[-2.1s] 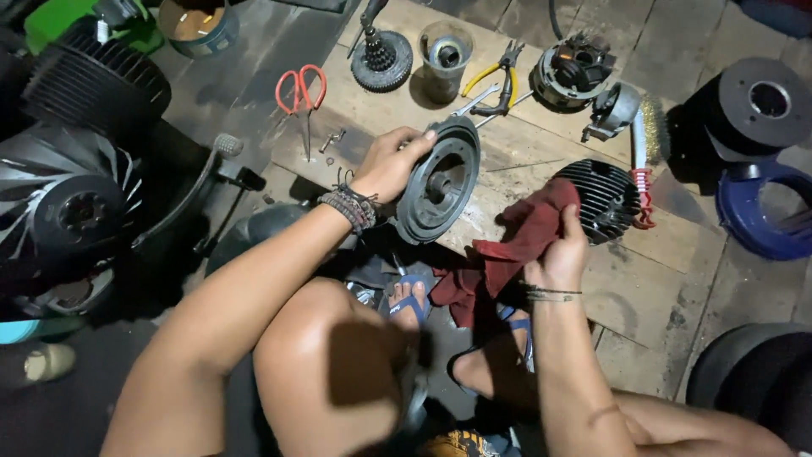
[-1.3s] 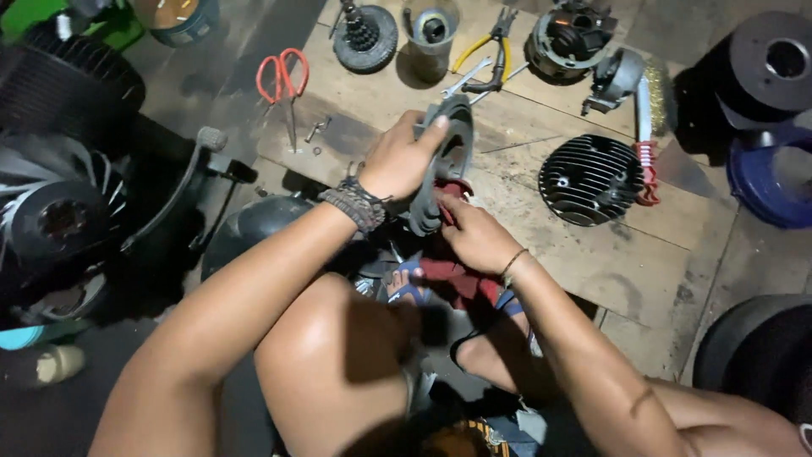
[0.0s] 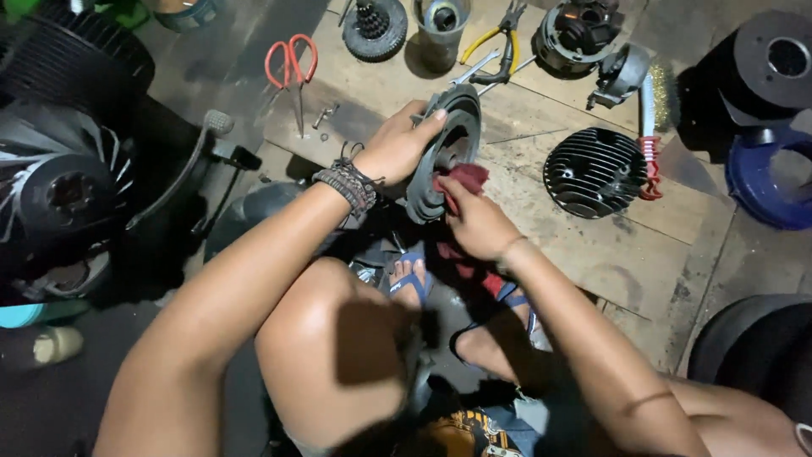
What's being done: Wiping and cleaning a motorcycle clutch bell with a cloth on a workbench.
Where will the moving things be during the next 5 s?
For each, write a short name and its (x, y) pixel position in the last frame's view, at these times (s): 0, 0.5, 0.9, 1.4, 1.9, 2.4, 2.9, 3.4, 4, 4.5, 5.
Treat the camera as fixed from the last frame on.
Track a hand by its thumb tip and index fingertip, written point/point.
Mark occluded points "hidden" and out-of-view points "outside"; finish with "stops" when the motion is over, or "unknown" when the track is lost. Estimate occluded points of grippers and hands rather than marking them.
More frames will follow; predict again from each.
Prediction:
grey metal clutch bell: (444, 152) (441, 154) (441, 153) (452, 157) (453, 158) (451, 161) (442, 157) (446, 160) (448, 162) (456, 155) (464, 157)
dark red cloth: (464, 216) (466, 229) (492, 236) (464, 247) (451, 215) (460, 226) (455, 213) (444, 228) (468, 236) (465, 234) (475, 240)
left hand: (444, 108)/(436, 113) (442, 109)/(436, 110) (436, 105)/(432, 108) (461, 128)/(457, 114) (448, 131)/(450, 115) (450, 135)/(447, 115) (434, 126)/(435, 112) (444, 135)/(445, 116) (453, 141)/(451, 118) (485, 112)/(465, 104) (483, 121)/(470, 103)
right hand: (447, 218)/(434, 180) (465, 198)/(449, 147) (503, 194)/(482, 184) (459, 225)/(442, 218) (425, 221)/(435, 184) (448, 222)/(433, 188) (432, 227)/(426, 193) (430, 216)/(424, 192) (491, 216)/(464, 167) (473, 211)/(464, 162) (499, 222)/(467, 180)

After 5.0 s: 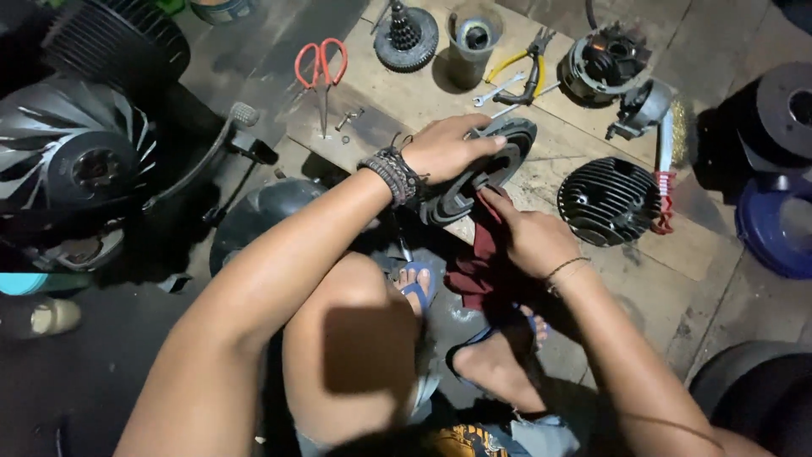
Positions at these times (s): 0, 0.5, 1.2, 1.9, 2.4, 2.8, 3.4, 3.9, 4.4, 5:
grey metal clutch bell: (482, 171) (481, 172) (471, 165) (448, 185) (460, 181) (456, 180) (465, 176) stops
dark red cloth: (485, 254) (480, 239) (476, 248) (475, 245) (487, 221) (505, 249) (478, 238) (504, 253) (482, 251) (502, 271)
left hand: (505, 139)/(492, 120) (508, 137)/(491, 118) (471, 148)/(468, 126) (474, 150)/(453, 134) (497, 140)/(471, 131) (470, 122)/(466, 116) (486, 120)/(483, 114) (488, 118)/(483, 111) (492, 129)/(487, 126) (490, 120)/(488, 118)
right hand: (511, 239)/(482, 195) (492, 231)/(475, 189) (478, 197)/(481, 175) (485, 226)/(459, 196) (482, 240)/(479, 194) (534, 206)/(526, 190) (483, 229)/(474, 193) (522, 207)/(514, 196) (487, 227)/(473, 198) (540, 233)/(540, 238)

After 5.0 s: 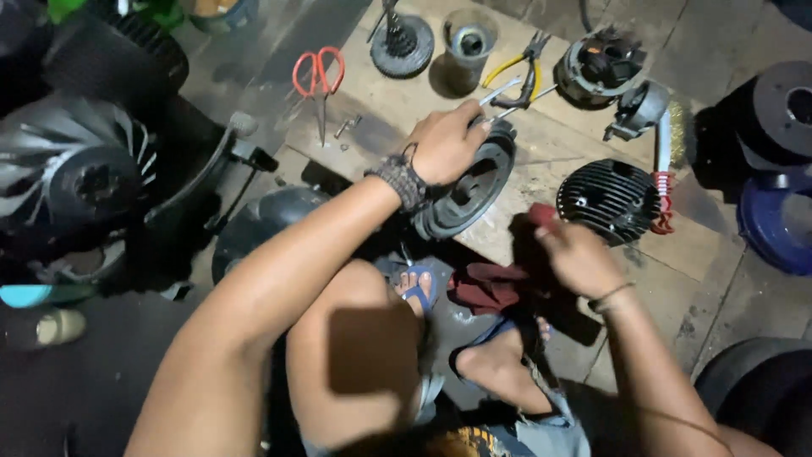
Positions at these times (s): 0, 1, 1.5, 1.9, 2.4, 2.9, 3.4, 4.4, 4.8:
grey metal clutch bell: (467, 182) (452, 192) (459, 178) (469, 180) (448, 195) (458, 185) (466, 177) (467, 172) (473, 177)
dark red cloth: (501, 273) (472, 265) (494, 250) (478, 248) (458, 259) (503, 255) (471, 220) (466, 233) (487, 254)
left hand: (484, 124)/(482, 122) (466, 132)/(458, 125) (443, 161)/(447, 131) (477, 172)/(474, 131) (483, 167)/(465, 148) (478, 145)/(465, 142) (487, 115)/(475, 132) (488, 113)/(472, 133) (503, 130)/(481, 131)
right hand: (538, 235)/(538, 239) (479, 242)/(454, 209) (505, 211)/(502, 193) (475, 245)/(457, 207) (466, 258)/(454, 224) (520, 221)/(519, 218) (461, 234)/(452, 202) (456, 225)/(454, 242) (528, 214)/(491, 181)

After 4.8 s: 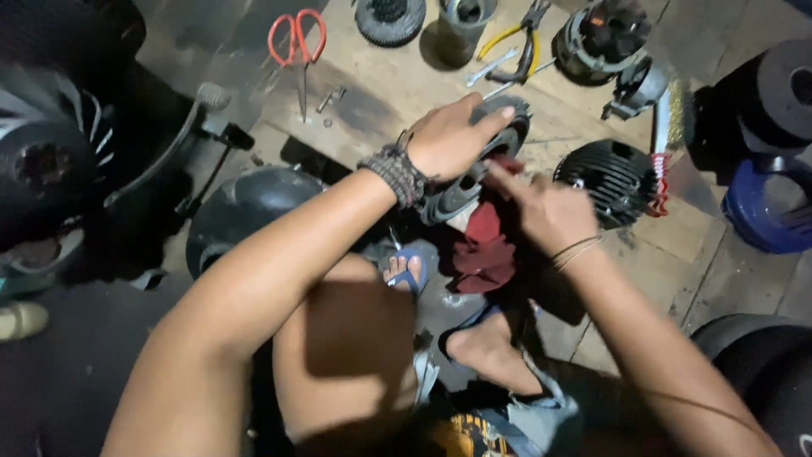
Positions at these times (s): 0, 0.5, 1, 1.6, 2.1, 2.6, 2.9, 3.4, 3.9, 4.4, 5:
dark red cloth: (485, 241) (484, 223) (483, 199) (490, 227) (479, 234) (479, 234) (467, 232) (489, 224) (479, 225) (478, 202) (486, 230)
left hand: (513, 109)/(484, 109) (515, 105)/(484, 89) (508, 93)/(480, 108) (520, 109)/(485, 115) (516, 104)/(482, 112) (493, 98)/(465, 112) (484, 86)/(459, 101) (480, 86)/(458, 105) (485, 93)/(463, 109) (503, 100)/(478, 110) (519, 115)/(490, 116)
right hand: (529, 199)/(490, 164) (487, 206)/(486, 170) (466, 225)/(473, 178) (476, 201)/(494, 167) (492, 224)/(482, 197) (494, 210)/(480, 171) (458, 227)/(465, 187) (514, 185)/(496, 159) (483, 215)/(483, 184) (457, 217)/(464, 188) (488, 241)/(475, 201)

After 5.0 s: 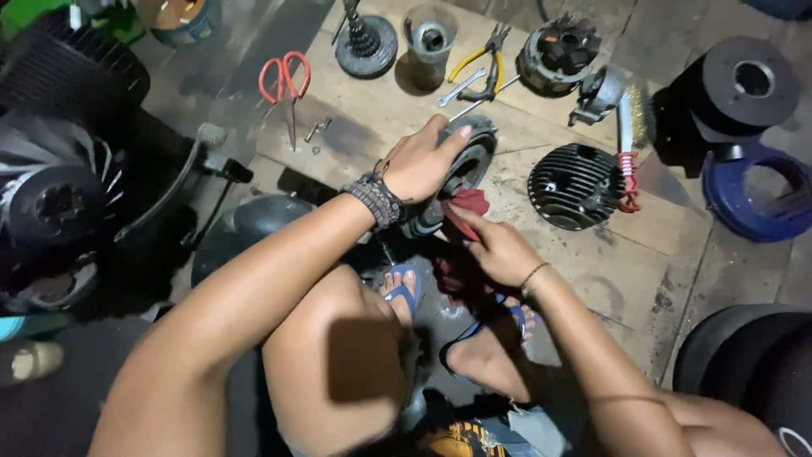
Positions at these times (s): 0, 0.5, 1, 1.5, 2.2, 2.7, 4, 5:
grey metal clutch bell: (450, 175) (445, 175) (427, 170) (435, 173) (415, 193) (422, 174) (417, 193) (414, 168)
dark red cloth: (464, 235) (455, 214) (456, 233) (454, 256) (479, 241) (445, 251) (424, 226) (444, 225)
left hand: (469, 125)/(451, 129) (457, 117)/(447, 132) (422, 110)/(420, 130) (446, 119)/(436, 127) (445, 160)/(425, 154) (440, 127)/(431, 134) (446, 147)/(429, 152) (423, 102)/(406, 118)
right hand: (467, 245)/(452, 209) (447, 235)/(433, 197) (451, 213)/(443, 190) (477, 220)/(453, 189) (503, 206)/(499, 190) (443, 229)/(424, 204) (432, 241)/(412, 211) (448, 220)/(426, 183)

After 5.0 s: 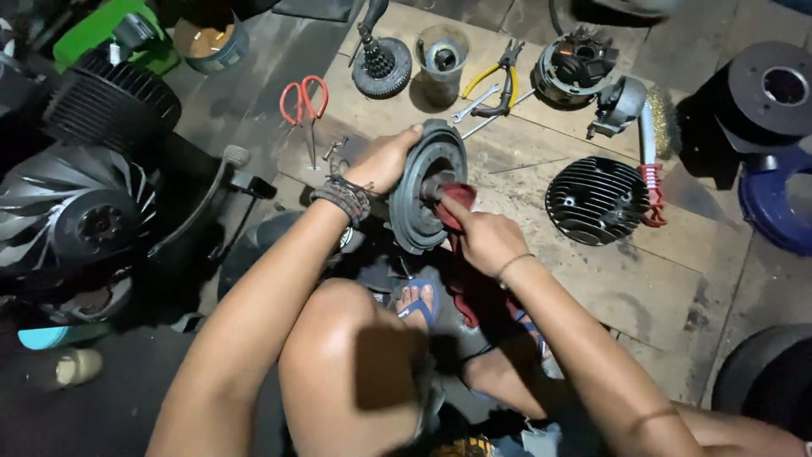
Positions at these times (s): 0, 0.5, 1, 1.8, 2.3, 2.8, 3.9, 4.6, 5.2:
grey metal clutch bell: (428, 187) (430, 186) (436, 187) (434, 174) (438, 183) (432, 199) (446, 185) stops
dark red cloth: (459, 241) (458, 236) (470, 256) (461, 224) (465, 263) (462, 269) (498, 259) (473, 257) (484, 256)
left hand: (435, 122)/(420, 137) (438, 128)/(429, 149) (455, 129)/(438, 148) (438, 133)/(434, 138) (446, 143)/(442, 144) (453, 137)/(430, 159) (453, 128)/(451, 126) (460, 142)/(444, 126) (447, 153)/(436, 141)
right hand: (464, 236)/(441, 200) (454, 239)/(442, 202) (465, 203)/(456, 194) (450, 242)/(449, 207) (486, 230)/(455, 193) (467, 262)/(447, 239) (525, 228)/(524, 208) (479, 235)/(462, 198) (510, 200)/(511, 199)

